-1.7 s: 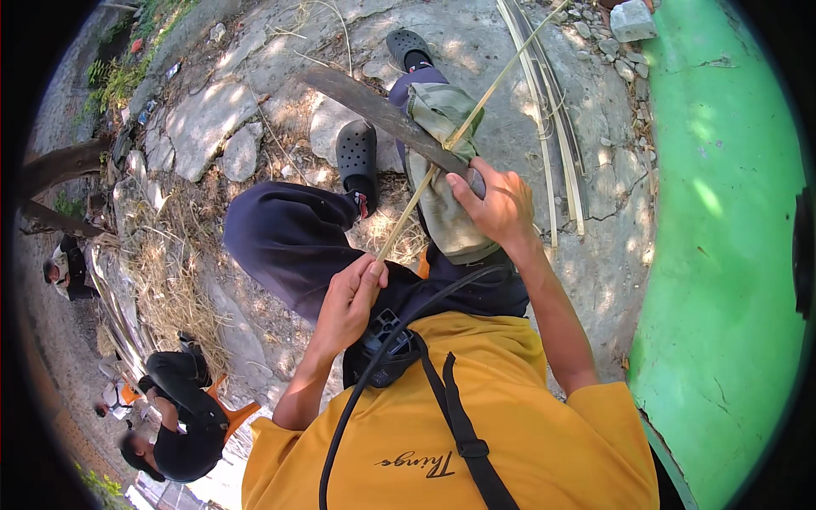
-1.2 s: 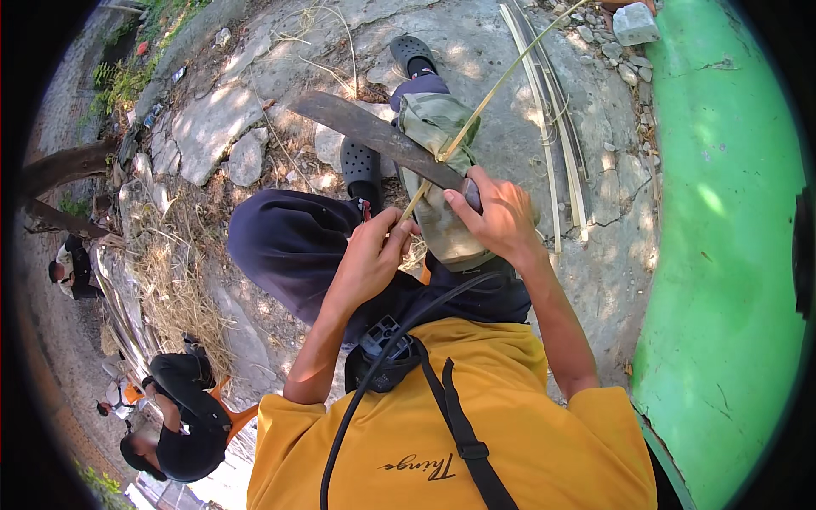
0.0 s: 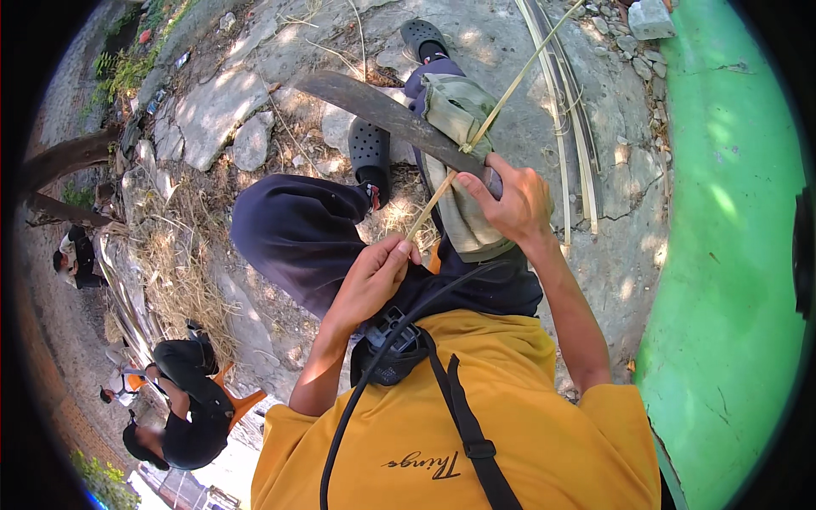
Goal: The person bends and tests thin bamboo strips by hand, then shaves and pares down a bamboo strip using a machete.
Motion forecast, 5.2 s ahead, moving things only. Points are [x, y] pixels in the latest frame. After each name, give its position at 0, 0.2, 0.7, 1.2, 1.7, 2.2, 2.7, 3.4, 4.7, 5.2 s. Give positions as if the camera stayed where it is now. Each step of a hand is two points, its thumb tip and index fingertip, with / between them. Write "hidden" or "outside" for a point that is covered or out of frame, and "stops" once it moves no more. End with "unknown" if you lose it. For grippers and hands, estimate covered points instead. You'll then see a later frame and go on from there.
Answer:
machete with dark blade: [402, 122] [413, 115] [511, 63] [500, 56] [427, 78] [520, 18] [416, 137] [383, 145] stops
thin bamboo strip: [485, 126] [484, 130] [416, 65] [310, 82] [345, 138] [329, 181] [414, 212] [398, 217] [397, 232] [396, 234]
left hand: [407, 239]/[416, 261] [434, 216]/[447, 229] [444, 147]/[464, 150] [444, 218]/[435, 197] [411, 172]/[410, 144] [414, 171]/[403, 165] [453, 171]/[452, 188] [439, 172]/[443, 196] [438, 173]/[432, 196] [426, 185]/[423, 209]
right hand: [457, 173]/[491, 176] [464, 171]/[489, 174] [477, 188]/[501, 185] [491, 199]/[520, 191] [515, 197]/[528, 180] [564, 138]/[588, 139] [482, 188]/[500, 188] [449, 189]/[476, 187] [443, 193]/[468, 188] [436, 185]/[468, 187]

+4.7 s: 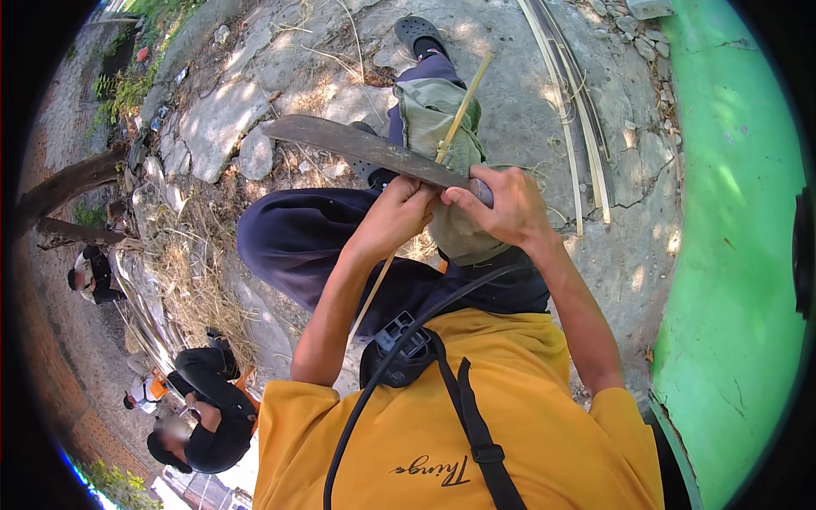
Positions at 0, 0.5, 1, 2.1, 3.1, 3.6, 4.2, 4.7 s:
machete with dark blade: [380, 152] [378, 150] [383, 142] [394, 142] [418, 111] [541, 141] [519, 172] hidden
thin bamboo strip: [402, 236] [401, 238] [402, 248] [414, 231] [331, 277] [333, 126] [324, 98] [335, 88]
left hand: [440, 173]/[435, 198] [428, 187]/[427, 211] [434, 193]/[432, 218] [449, 178]/[444, 200] [346, 261]/[350, 276] [335, 125]/[332, 134] [386, 63]/[389, 56] [418, 65]/[417, 57]
right hand: [447, 194]/[474, 186] [438, 187]/[473, 185] [449, 184]/[477, 180] [457, 185]/[485, 175] [486, 176]/[497, 178] [539, 177]/[548, 191] [520, 209]/[538, 208] [529, 149]/[530, 131]

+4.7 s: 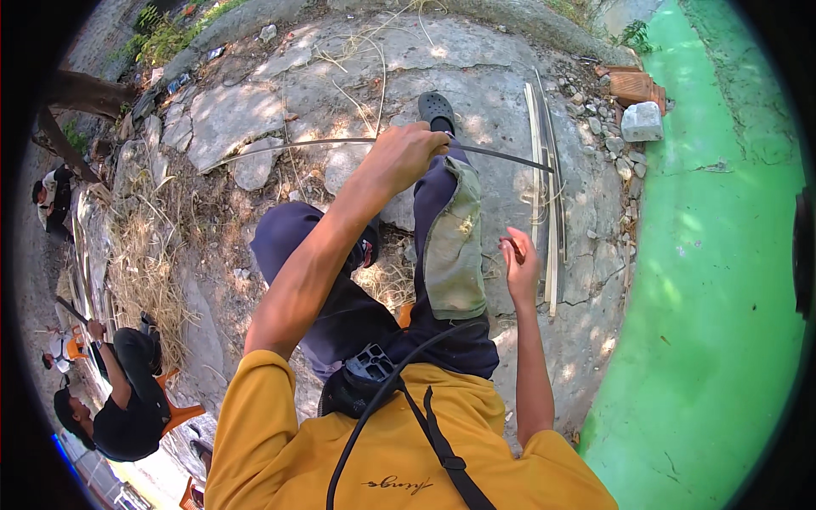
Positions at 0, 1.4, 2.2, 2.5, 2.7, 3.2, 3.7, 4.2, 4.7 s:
thin bamboo strip: [370, 140] [427, 160] [399, 166] [368, 154] [345, 146] [390, 146] [408, 154] [433, 154] [392, 135]
olive green cloth: [455, 242] [457, 281] [478, 234] [443, 210] [462, 213] [467, 218] [443, 232] stops
left hand: [445, 148]/[444, 140] [478, 185]/[452, 170] [448, 193]/[443, 175] [387, 168]/[383, 156] [357, 155]/[351, 145] [405, 140]/[389, 139] [434, 139]/[416, 140] [484, 183]/[492, 159] [492, 195]/[484, 187]
right hand: [504, 241]/[508, 226] [491, 248]/[488, 244] [542, 211]/[538, 197] [476, 165]/[467, 159] [412, 184]/[409, 181] [489, 244]/[485, 229] [588, 245]/[600, 228] [523, 249]/[524, 238] [539, 239]/[530, 236]

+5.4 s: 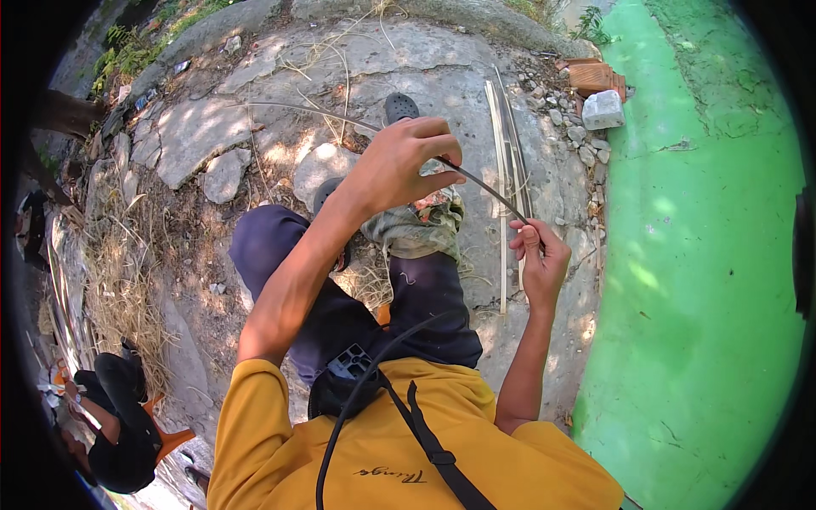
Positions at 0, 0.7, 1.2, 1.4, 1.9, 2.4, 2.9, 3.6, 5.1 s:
machete with dark blade: hidden hidden hidden hidden hidden hidden hidden [487, 280] [477, 254]
thin bamboo strip: [395, 134] [411, 122] [398, 115] [411, 129] [401, 109] [472, 91] [410, 90] [338, 225] [362, 260]
left hand: [457, 173]/[453, 158] [467, 159]/[461, 141] [445, 147]/[448, 139] [454, 149]/[455, 140] [453, 138]/[454, 128] [456, 124]/[463, 122] [432, 125]/[437, 126] [414, 232]/[408, 199] [408, 220]/[398, 225]
right hand: [527, 219]/[514, 219] [549, 232]/[522, 243] [528, 259]/[505, 253] [542, 260]/[518, 247] [531, 266]/[511, 255] [464, 253]/[465, 236] [468, 241]/[454, 232] [478, 241]/[471, 234] [483, 280]/[478, 296]

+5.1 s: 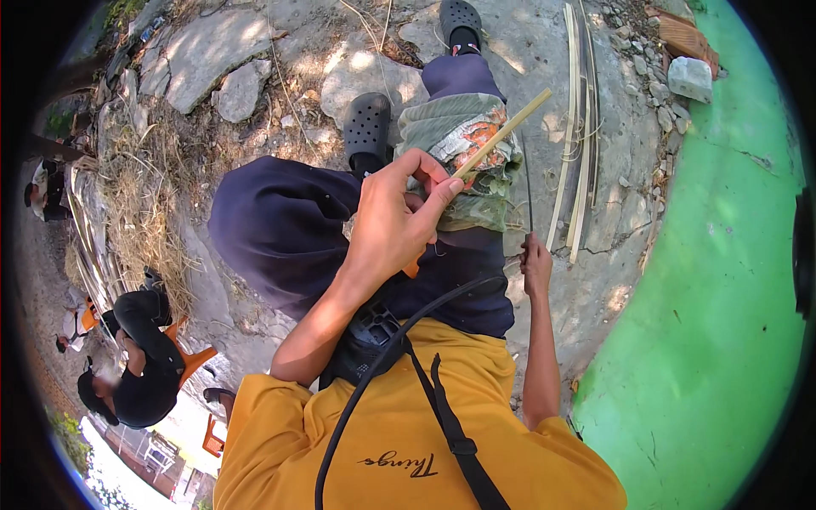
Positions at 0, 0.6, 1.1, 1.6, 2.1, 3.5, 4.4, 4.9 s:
machete with dark blade: [529, 198] [438, 103] [403, 126] [389, 134] [389, 128] [408, 123] [406, 115] [402, 124]
thin bamboo strip: [389, 227] [388, 221] [378, 255] [402, 235] [389, 253] [380, 270] [400, 220] [397, 235]
left hand: [457, 180]/[443, 183] [463, 173]/[439, 177] [406, 226]/[412, 242] [435, 189]/[431, 229] [416, 213]/[400, 249] [407, 228]/[409, 255] [451, 160]/[442, 191] [439, 184]/[426, 216]
right hand: [531, 231]/[522, 244] [500, 218]/[519, 200] [472, 211]/[494, 194] [459, 199]/[491, 193] [449, 193]/[486, 191] [462, 190]/[493, 190] [464, 178]/[495, 176] [462, 183]/[491, 175]

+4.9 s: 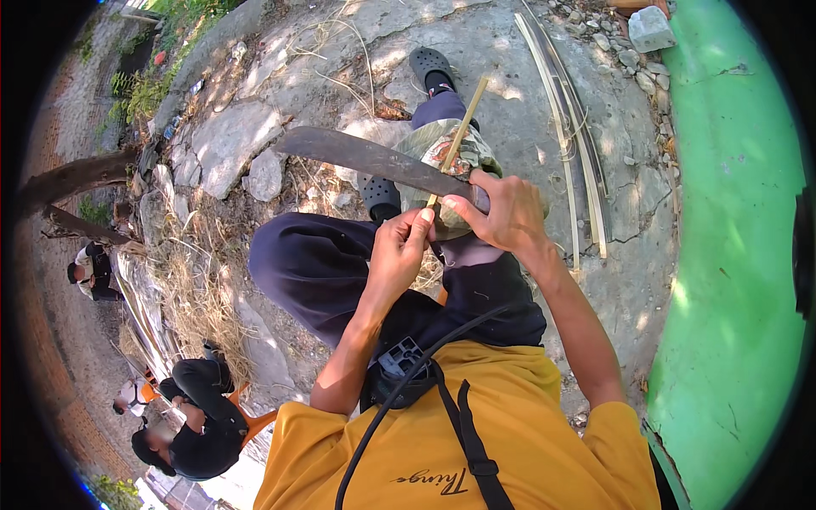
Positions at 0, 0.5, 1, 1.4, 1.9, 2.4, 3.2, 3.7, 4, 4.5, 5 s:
machete with dark blade: [386, 163] [379, 162] [378, 181] [390, 160] [395, 152] [390, 161] [387, 173] [387, 163] [388, 170] stops
thin bamboo strip: [405, 255] [400, 261] [390, 282] [405, 267] [415, 264] [411, 270] [409, 273] [408, 276] [413, 280] [407, 269] [415, 281]
left hand: [428, 203]/[428, 234] [418, 218]/[418, 247] [408, 237]/[409, 262] [432, 213]/[438, 235] [438, 213]/[433, 247] [437, 218]/[430, 251] [440, 223]/[430, 256] [435, 227]/[425, 257] [440, 233]/[433, 268] [436, 220]/[424, 252] [442, 241]/[434, 276]
right hand: [447, 196]/[476, 185] [436, 201]/[466, 190] [432, 208]/[466, 199] [448, 197]/[479, 190] [452, 193]/[482, 185] [448, 200]/[481, 195] [446, 209]/[480, 198] [443, 200]/[476, 191] [452, 202]/[484, 193] [444, 208]/[476, 195] [448, 206]/[480, 198]

